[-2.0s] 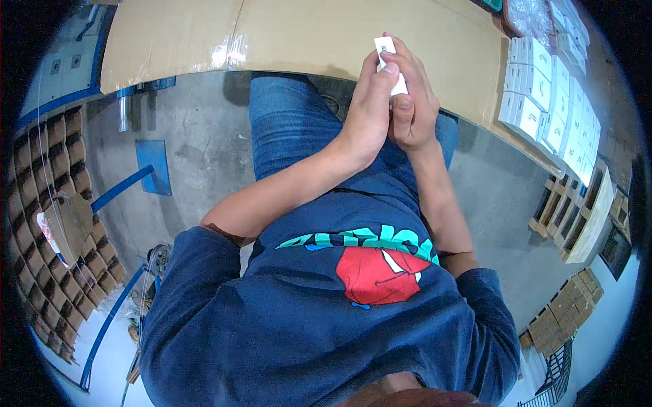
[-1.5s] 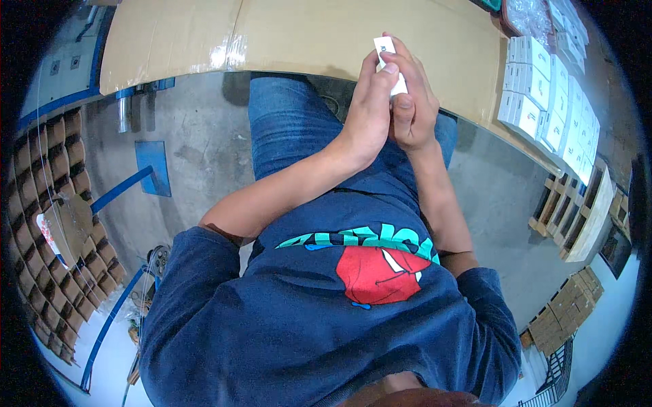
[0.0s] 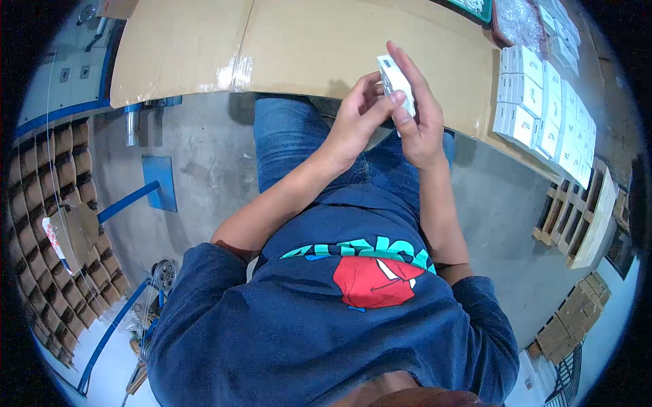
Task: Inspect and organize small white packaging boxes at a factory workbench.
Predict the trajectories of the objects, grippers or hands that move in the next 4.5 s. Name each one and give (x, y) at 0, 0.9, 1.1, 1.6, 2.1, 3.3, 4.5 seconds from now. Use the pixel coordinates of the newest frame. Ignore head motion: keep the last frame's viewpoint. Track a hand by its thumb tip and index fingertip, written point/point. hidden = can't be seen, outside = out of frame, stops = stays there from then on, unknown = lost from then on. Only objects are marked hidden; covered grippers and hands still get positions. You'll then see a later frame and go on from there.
left hand: (394, 90)/(393, 77) (376, 72)/(404, 84) (379, 74)/(399, 81) (384, 82)/(386, 71) (386, 86)/(395, 75) (384, 85)/(394, 78) (384, 86)/(389, 70)
right hand: (392, 107)/(400, 53) (383, 114)/(389, 64) (390, 112)/(393, 62) (387, 111)/(387, 64) (391, 109)/(384, 70) stops

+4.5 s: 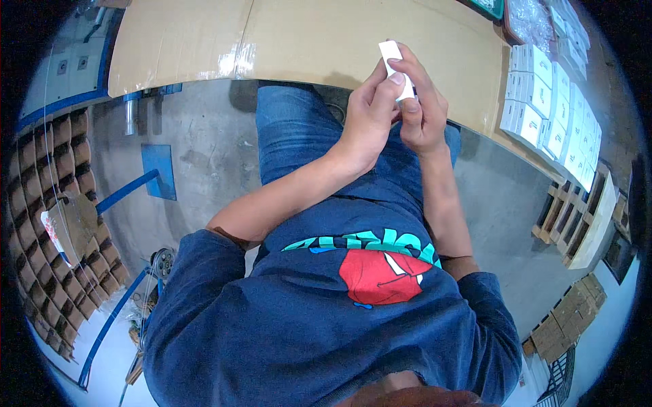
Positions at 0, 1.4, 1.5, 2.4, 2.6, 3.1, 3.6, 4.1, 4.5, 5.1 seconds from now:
small white packaging box: (397, 71) (397, 73) (397, 73) (396, 67) (396, 74) (401, 76) (400, 75) (406, 71) (413, 73) (411, 66)
left hand: (395, 77)/(399, 62) (396, 78)/(402, 63) (396, 78)/(402, 63) (389, 71)/(402, 63) (379, 60)/(409, 71) (379, 59)/(404, 66) (402, 96)/(380, 47) (386, 68)/(373, 42) (401, 64)/(414, 66) (410, 70)/(412, 59)

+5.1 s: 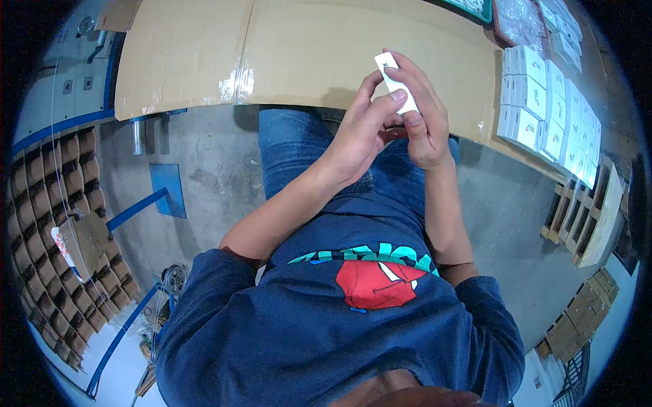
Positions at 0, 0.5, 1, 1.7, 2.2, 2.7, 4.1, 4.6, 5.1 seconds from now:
small white packaging box: (397, 86) (396, 87) (394, 87) (386, 86) stops
left hand: (396, 91)/(400, 78) (398, 97)/(391, 71) (395, 94)/(404, 83) (394, 84)/(396, 75) (364, 66)/(397, 78) (375, 84)/(399, 91) stops
right hand: (409, 114)/(391, 69) (409, 116)/(392, 73) (411, 114)/(390, 72) (396, 109)/(398, 53) (367, 135)/(378, 68) (380, 119)/(379, 66) (388, 113)/(378, 72) stops

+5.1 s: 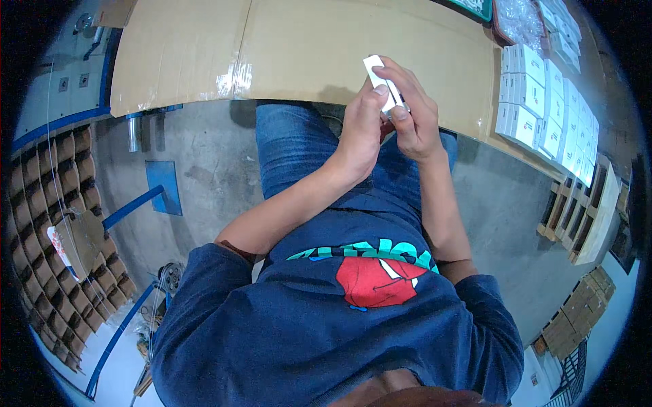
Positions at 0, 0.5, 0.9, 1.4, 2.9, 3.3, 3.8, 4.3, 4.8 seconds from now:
left hand: (379, 83)/(399, 89) (379, 86)/(398, 88) (378, 83)/(399, 90) (385, 86)/(364, 47) (376, 80)/(398, 82) (380, 86)/(393, 72) (378, 85)/(393, 72) (372, 84)/(400, 87) (369, 82)/(396, 84)
right hand: (391, 106)/(380, 70) (393, 108)/(379, 69) (395, 106)/(379, 66) (439, 82)/(407, 43) (383, 117)/(378, 66) (387, 116)/(376, 70) (386, 118)/(375, 70) (406, 115)/(385, 66) (392, 126)/(384, 58)

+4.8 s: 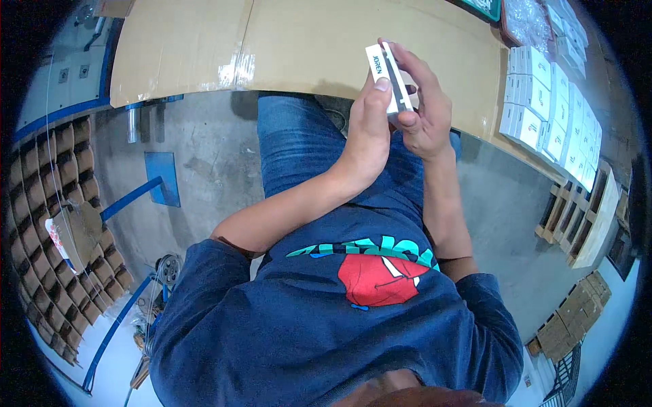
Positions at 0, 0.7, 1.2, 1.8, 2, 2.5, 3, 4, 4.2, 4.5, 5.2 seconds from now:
small white packaging box: (389, 79) (385, 79) (384, 81) (385, 80) (381, 78) (389, 87) (390, 78) (387, 81) (387, 81) (389, 80) (374, 72)
left hand: (377, 76)/(404, 79) (374, 69)/(402, 75) (365, 65)/(399, 73) (384, 85)/(381, 47) (378, 84)/(370, 42) (362, 53)/(399, 67) (373, 63)/(403, 78) (374, 63)/(401, 77) (375, 64)/(400, 77) (375, 62)/(404, 73) (324, 40)/(391, 62)
right hand: (400, 121)/(394, 53) (381, 118)/(385, 50) (364, 109)/(380, 52) (388, 102)/(395, 44) (380, 98)/(391, 45) (374, 105)/(378, 57) (382, 95)/(381, 56) (392, 88)/(381, 56) (393, 88)/(382, 56) (396, 87)/(385, 54) (386, 118)/(392, 63)

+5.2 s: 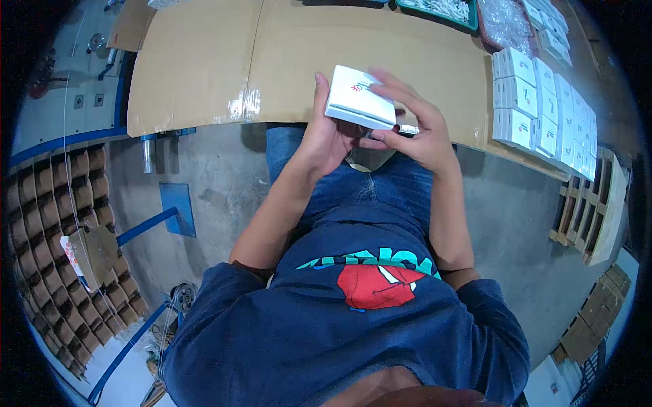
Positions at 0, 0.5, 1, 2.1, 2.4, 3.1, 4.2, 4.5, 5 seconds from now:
small white packaging box: (361, 98) (360, 93) (371, 87) (356, 93) (356, 94) (355, 91) (365, 94) (365, 96) (369, 97)
left hand: (314, 74)/(377, 86) (322, 74)/(367, 76) (347, 82)/(368, 78) (346, 83)/(361, 76) (359, 91)/(358, 75) (363, 94)/(347, 71) (374, 107)/(375, 90) (377, 108)/(374, 90) (382, 107)/(375, 87)
right hand: (376, 138)/(375, 87) (368, 119)/(371, 83) (369, 110)/(374, 72) (382, 111)/(372, 81) (381, 111)/(369, 85) (383, 112)/(372, 81) (378, 120)/(373, 81) (382, 115)/(374, 80) (390, 106)/(375, 79)

